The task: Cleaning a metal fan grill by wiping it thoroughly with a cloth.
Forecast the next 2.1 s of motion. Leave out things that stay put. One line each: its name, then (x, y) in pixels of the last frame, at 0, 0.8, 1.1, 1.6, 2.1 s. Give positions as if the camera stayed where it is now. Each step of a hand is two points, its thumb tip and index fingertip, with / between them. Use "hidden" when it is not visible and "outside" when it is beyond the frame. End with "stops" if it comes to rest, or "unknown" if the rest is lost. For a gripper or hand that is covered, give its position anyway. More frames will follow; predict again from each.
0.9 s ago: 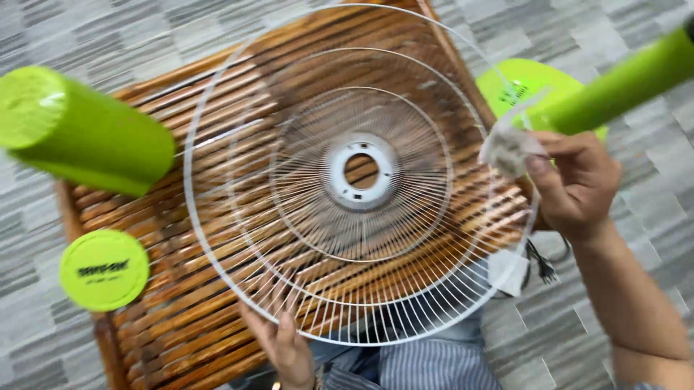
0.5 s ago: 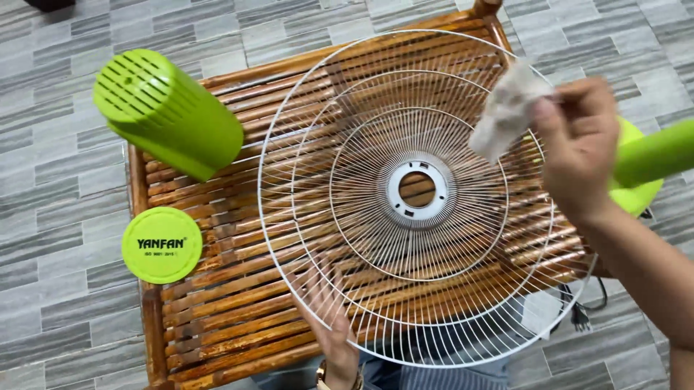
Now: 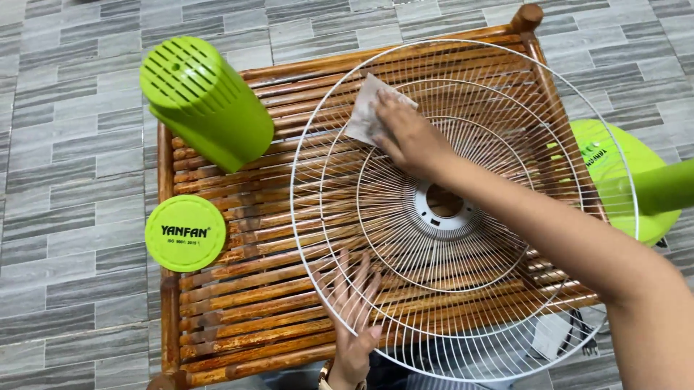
right hand: (375, 132)/(375, 100) (370, 195)/(360, 141) (380, 178)/(368, 129) (370, 181)/(366, 124) (394, 143)/(386, 129)

